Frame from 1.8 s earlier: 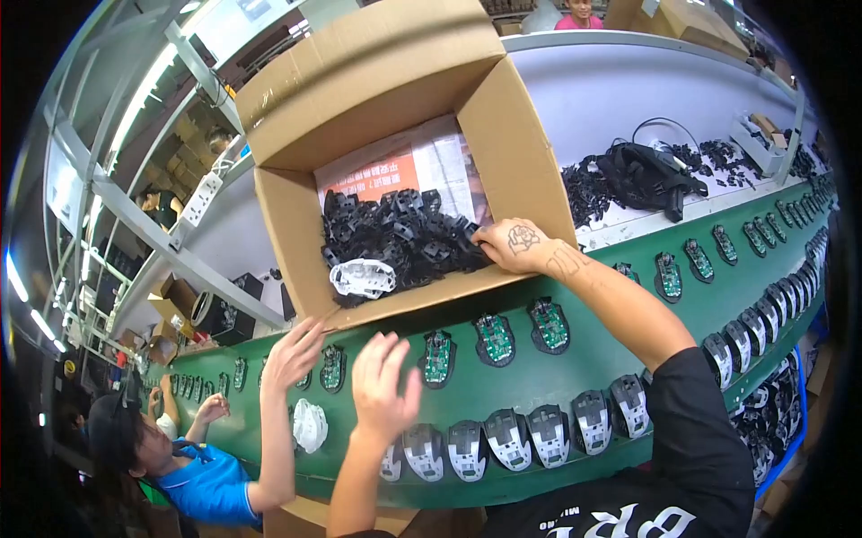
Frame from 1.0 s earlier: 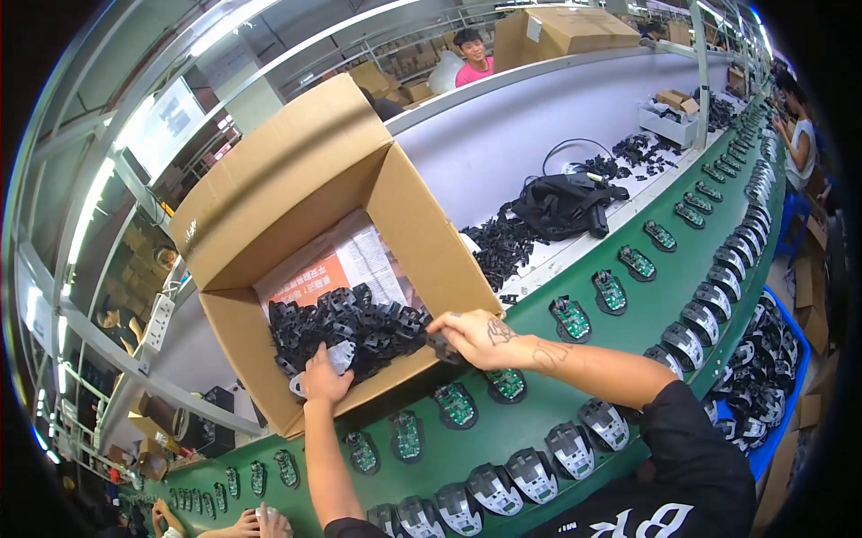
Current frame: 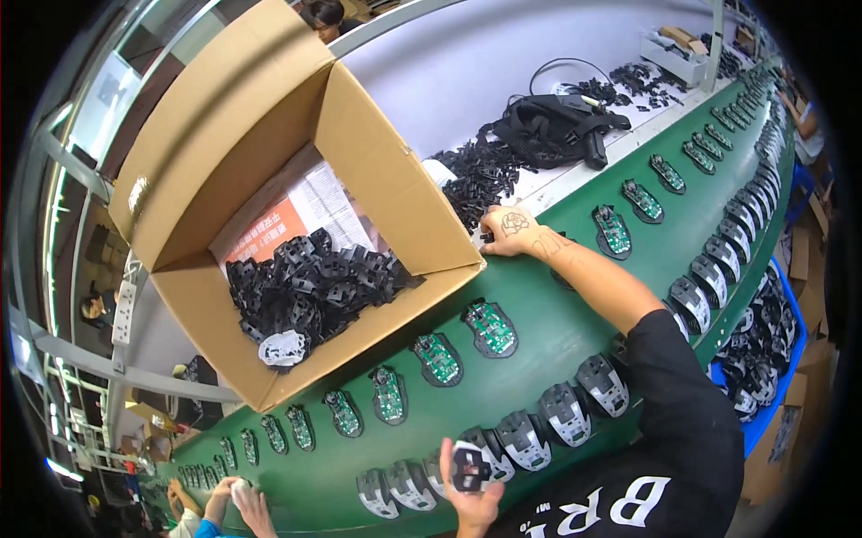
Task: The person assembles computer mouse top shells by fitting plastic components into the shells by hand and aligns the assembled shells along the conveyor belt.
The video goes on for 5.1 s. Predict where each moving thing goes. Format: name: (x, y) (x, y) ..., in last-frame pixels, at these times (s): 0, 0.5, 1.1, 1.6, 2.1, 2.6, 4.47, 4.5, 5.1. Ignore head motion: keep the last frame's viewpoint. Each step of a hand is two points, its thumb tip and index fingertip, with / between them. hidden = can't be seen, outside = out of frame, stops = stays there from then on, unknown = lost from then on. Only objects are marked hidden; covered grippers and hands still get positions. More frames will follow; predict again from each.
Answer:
white and grey mouse top shell: (470, 465) (577, 432) (624, 440) (500, 436) (487, 435) (494, 430) (435, 418) (437, 413) (432, 390)
small black side-button piece: hidden hidden hidden (550, 412) (532, 423) hidden (460, 422) (459, 419) (455, 404)
left hand: (502, 479)/(445, 442) (578, 443)/(567, 409) (600, 470)/(616, 432) (474, 464)/(482, 394) (476, 434)/(465, 413) (491, 422)/(469, 422) (486, 439)/(413, 415) (483, 432)/(405, 403) (463, 405)/(428, 371)
right hand: (487, 250)/(490, 234) (489, 258)/(494, 249) (531, 295)/(523, 282) (569, 408)/(555, 399) (537, 428)/(531, 415) (527, 430)/(529, 416) (464, 419)/(461, 402) (468, 420)/(466, 406) (468, 408)/(464, 396)

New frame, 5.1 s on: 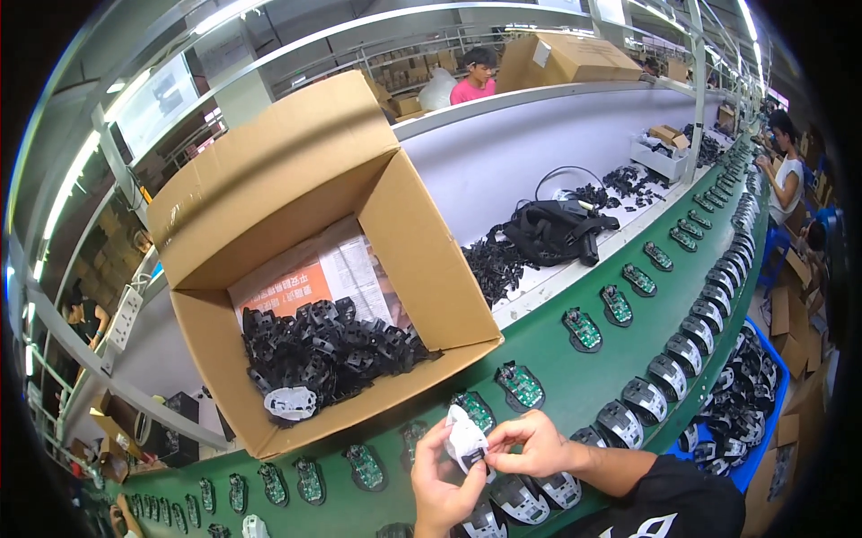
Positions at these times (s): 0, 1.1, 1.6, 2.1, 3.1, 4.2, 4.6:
left hand: (482, 460)/(451, 430) (474, 463)/(428, 429) (476, 470)/(446, 429) (482, 457)/(447, 415) (473, 461)/(438, 419) outside outside
right hand: (486, 462)/(482, 453) (485, 470)/(482, 458) (487, 475)/(482, 463) (490, 459)/(486, 447) (482, 464)/(476, 454) (481, 309)/(484, 291) (477, 310)/(483, 305)

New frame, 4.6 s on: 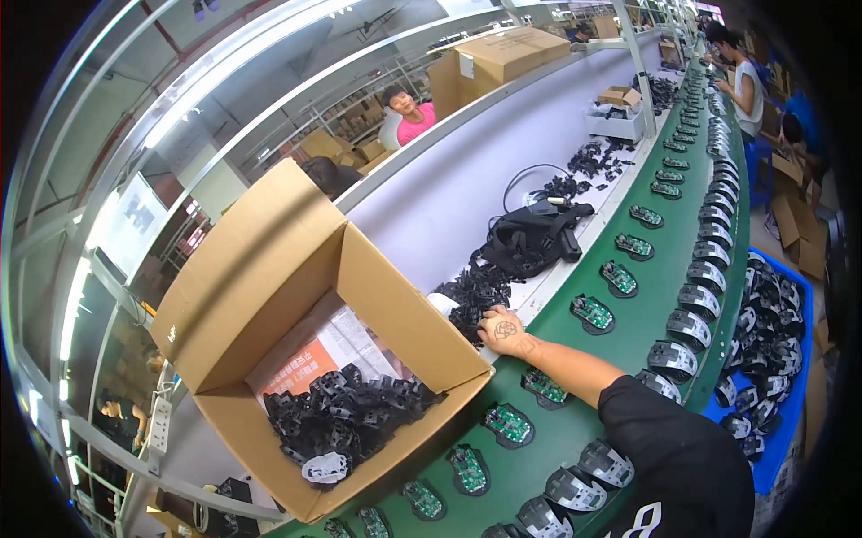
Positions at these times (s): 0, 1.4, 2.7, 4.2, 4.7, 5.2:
white and grey mouse top shell: (325, 468) (315, 469) (494, 530) (500, 476) (505, 488) outside
small black side-button piece: hidden (542, 517) hidden (514, 490) (519, 505) hidden
left hand: outside (325, 487)/(311, 472) outside/(478, 527) (524, 494)/(489, 474) (527, 505)/(492, 492) outside
right hand: (478, 337)/(483, 331) (554, 524)/(542, 517) (538, 522)/(529, 511) (524, 490)/(521, 489) (530, 502)/(534, 499) (708, 403)/(694, 394)

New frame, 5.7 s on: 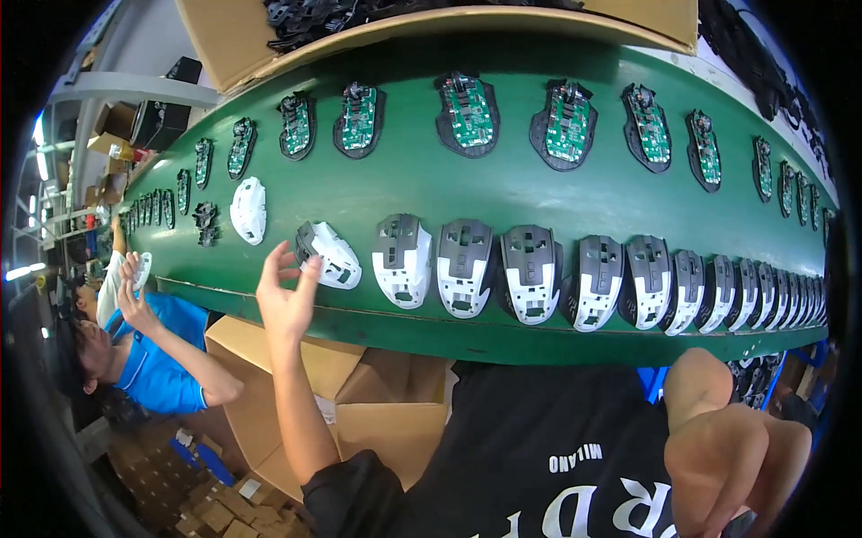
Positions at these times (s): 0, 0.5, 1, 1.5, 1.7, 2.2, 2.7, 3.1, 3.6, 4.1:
white and grey mouse top shell: (329, 254) (348, 264) (353, 265) (374, 268) stops
white mouse top shell: (248, 210) (248, 210) (248, 210) (253, 195) (265, 232) (299, 261) (299, 313) (408, 311) (605, 257) (616, 230)
small black side-button piece: hidden hidden hidden hidden hidden hidden hidden (687, 202) (567, 283) (558, 267)
left hand: (316, 259)/(289, 243) (343, 281)/(328, 241) (352, 276)/(326, 242) (261, 202)/(235, 190) (264, 241)/(235, 213) (317, 276)/(292, 240) (350, 298)/(295, 268) (423, 334)/(421, 222) (569, 332)/(514, 214) (568, 270)/(530, 183)

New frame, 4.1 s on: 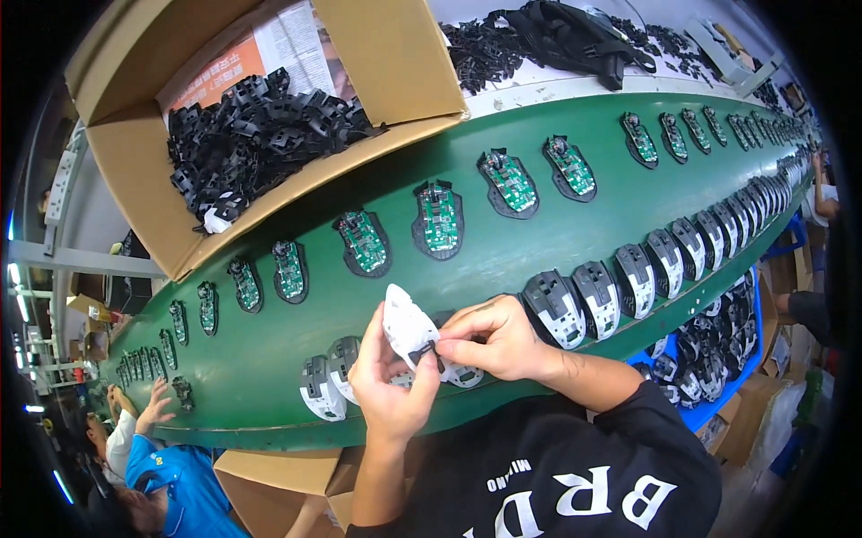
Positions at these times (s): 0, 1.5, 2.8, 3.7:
white mouse top shell: (408, 327) (279, 349) (380, 391) (405, 384)
dark plastic button cover: hidden hidden (408, 377) (430, 373)
small black side-button piece: (423, 352) (301, 351) hidden hidden
left hand: (432, 352)/(383, 301) (292, 359)/(261, 316) (351, 394)/(417, 335) (417, 404)/(424, 334)
right hand: (443, 349)/(437, 345) (368, 271)/(364, 265) (408, 358)/(405, 349) (448, 405)/(409, 341)

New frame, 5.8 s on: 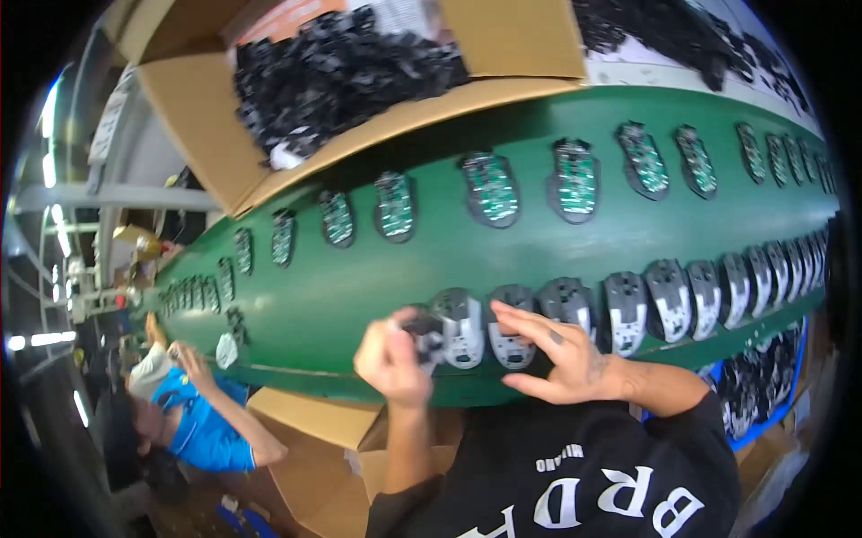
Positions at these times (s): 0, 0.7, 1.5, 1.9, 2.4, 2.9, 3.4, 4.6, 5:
white mouse top shell: (420, 339) (383, 323) (404, 321) (402, 321) (402, 327) (398, 330) stops
white and grey mouse top shell: (287, 155) (287, 155) (287, 155) (287, 155) (287, 155) (287, 155) (299, 132) (296, 128) (266, 130)
dark plastic button cover: (422, 327) (377, 313) (399, 308) (395, 310) (395, 315) stops
small black side-button piece: hidden hidden hidden hidden hidden (632, 46) (596, 274) (581, 325) (518, 413)
left hand: (411, 327)/(415, 326) (377, 321)/(366, 310) (392, 321)/(389, 294) (394, 319)/(395, 298) (396, 325)/(385, 301) (398, 317)/(382, 296) (307, 139)/(287, 107) (301, 144)/(290, 122) (277, 136)/(268, 134)
right hand: (518, 377)/(507, 324) (538, 381)/(526, 359) (588, 54)/(593, 46) (601, 58)/(602, 50) (599, 61)/(600, 59) (619, 47)/(622, 31) (588, 292)/(589, 254) (588, 335)/(574, 313) (534, 418)/(527, 393)

